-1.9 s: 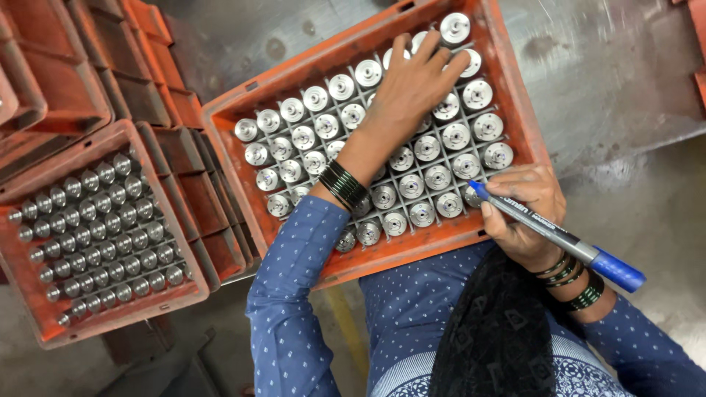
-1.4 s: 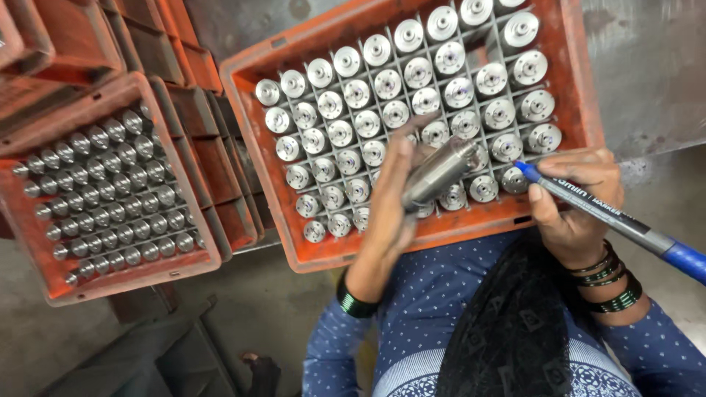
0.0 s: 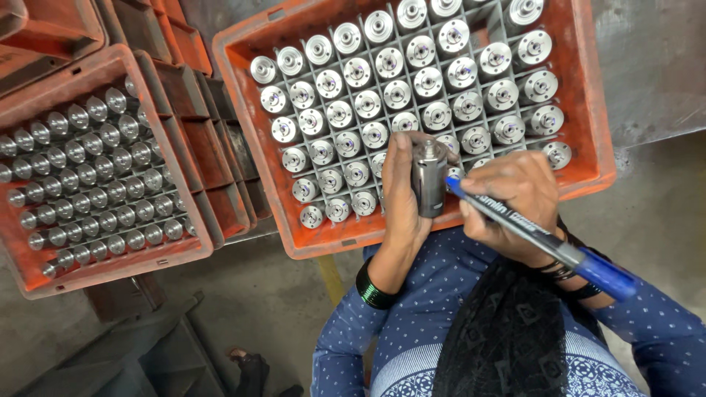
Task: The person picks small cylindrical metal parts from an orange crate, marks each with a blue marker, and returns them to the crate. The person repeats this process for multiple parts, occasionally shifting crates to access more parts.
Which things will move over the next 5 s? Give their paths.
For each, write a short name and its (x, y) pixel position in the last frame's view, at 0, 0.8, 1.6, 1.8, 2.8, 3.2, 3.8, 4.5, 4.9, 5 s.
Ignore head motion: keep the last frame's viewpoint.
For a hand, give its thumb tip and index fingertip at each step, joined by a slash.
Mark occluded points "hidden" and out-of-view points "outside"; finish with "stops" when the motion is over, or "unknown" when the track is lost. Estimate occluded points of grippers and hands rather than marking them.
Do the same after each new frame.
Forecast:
blue marker pen: (538, 236) (575, 204) (581, 194) (583, 193) (517, 227) (519, 244) (575, 211) (572, 206) (574, 201) (577, 200)
small metal cylinder part: (429, 179) (484, 17) (488, 26) stops
small metal cylinder part: (453, 36) hidden hidden (415, 75) (424, 174) (423, 171) (443, 98) (453, 39) stops
small metal cylinder part: (420, 51) (420, 51) (420, 51) (420, 51) (420, 51) (420, 51) (420, 51) (415, 51) (413, 51) (397, 50)
left hand: (400, 139)/(427, 145) (479, 37)/outside (440, 29)/outside (363, 94)/(353, 56) (404, 137)/(420, 138) (397, 135)/(422, 136) (444, 111)/(420, 89) (398, 70)/(430, 28) (405, 67)/(408, 26) (401, 103)/(361, 44)
right hand: (463, 200)/(473, 192) (505, 162)/(526, 150) (508, 157)/(530, 145) (511, 155)/(534, 144) (450, 194)/(460, 184) (452, 202)/(460, 192) (496, 176)/(517, 165) (498, 167)/(523, 155) (502, 165)/(523, 152) (504, 163)/(525, 150)

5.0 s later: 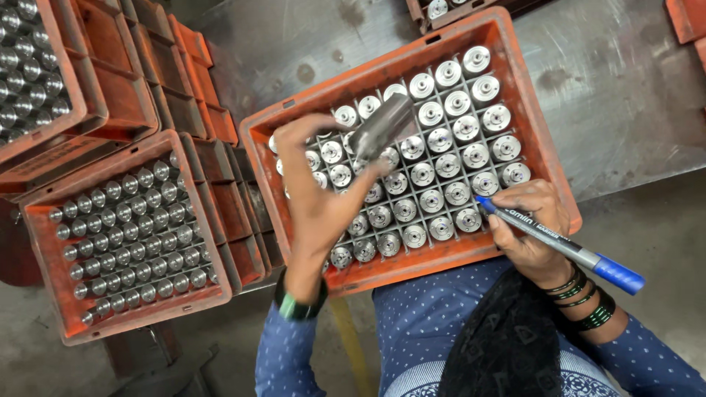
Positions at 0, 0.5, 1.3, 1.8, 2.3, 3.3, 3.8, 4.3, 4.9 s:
blue marker pen: (559, 243) (576, 244) (502, 279) (512, 285) (551, 241) (556, 239) (556, 238) (550, 236) (548, 237)
small metal cylinder part: (381, 127) (414, 225) (414, 223) (412, 220) (399, 116) (405, 124) stops
left hand: (388, 166)/(352, 124) (389, 188)/(424, 193) (387, 192)/(414, 192) (388, 191)/(412, 185) (409, 122)/(395, 97) (272, 261)/(219, 253) (253, 297)/(203, 291) (250, 292)/(208, 285) (255, 283)/(221, 276)
right hand: (490, 211)/(506, 199) (493, 221)/(510, 206) (442, 247)/(448, 237) (449, 249)/(460, 239) (482, 210)/(500, 197) stops

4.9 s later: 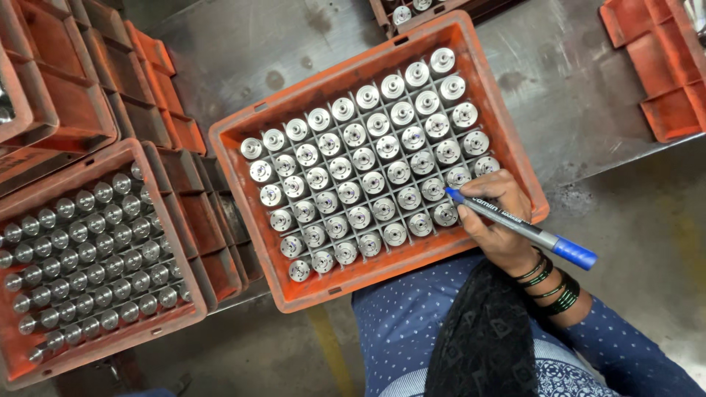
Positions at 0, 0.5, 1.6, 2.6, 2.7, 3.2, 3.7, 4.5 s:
blue marker pen: (520, 226) (521, 226) (533, 225) (485, 279) (498, 262) (480, 272) (506, 242) (477, 244)
small metal cylinder part: (354, 135) (354, 135) (335, 129) (396, 222) (396, 222) (390, 224) (358, 127) (367, 137)
left hand: (233, 294)/(196, 287) (247, 251)/(220, 238) (333, 162)/(289, 130) (374, 195)/(403, 186) (368, 191)/(400, 186) (358, 194)/(388, 191) (377, 133)/(356, 103) (344, 151)/(331, 114)
right hand: (459, 204)/(474, 190) (460, 205)/(474, 191) (466, 203)/(484, 188) (426, 247)/(431, 236) (428, 240)/(434, 230) (422, 245)/(428, 235) (443, 219)/(456, 208) (430, 222)/(443, 203)

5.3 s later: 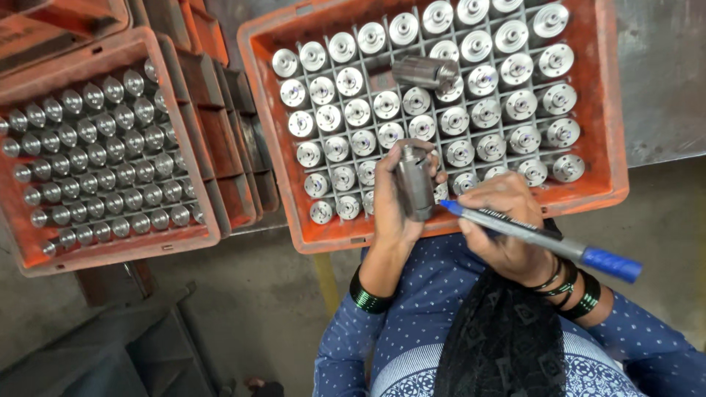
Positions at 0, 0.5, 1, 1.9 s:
blue marker pen: (538, 238) (525, 244) (511, 238) (453, 66)
left hand: (391, 147)/(423, 147) (392, 139)/(429, 138) (383, 141)/(419, 143) (361, 68)/(338, 38)
right hand: (463, 210)/(476, 196) (450, 203)/(458, 196) (447, 202)/(456, 191) (418, 81)/(444, 47)

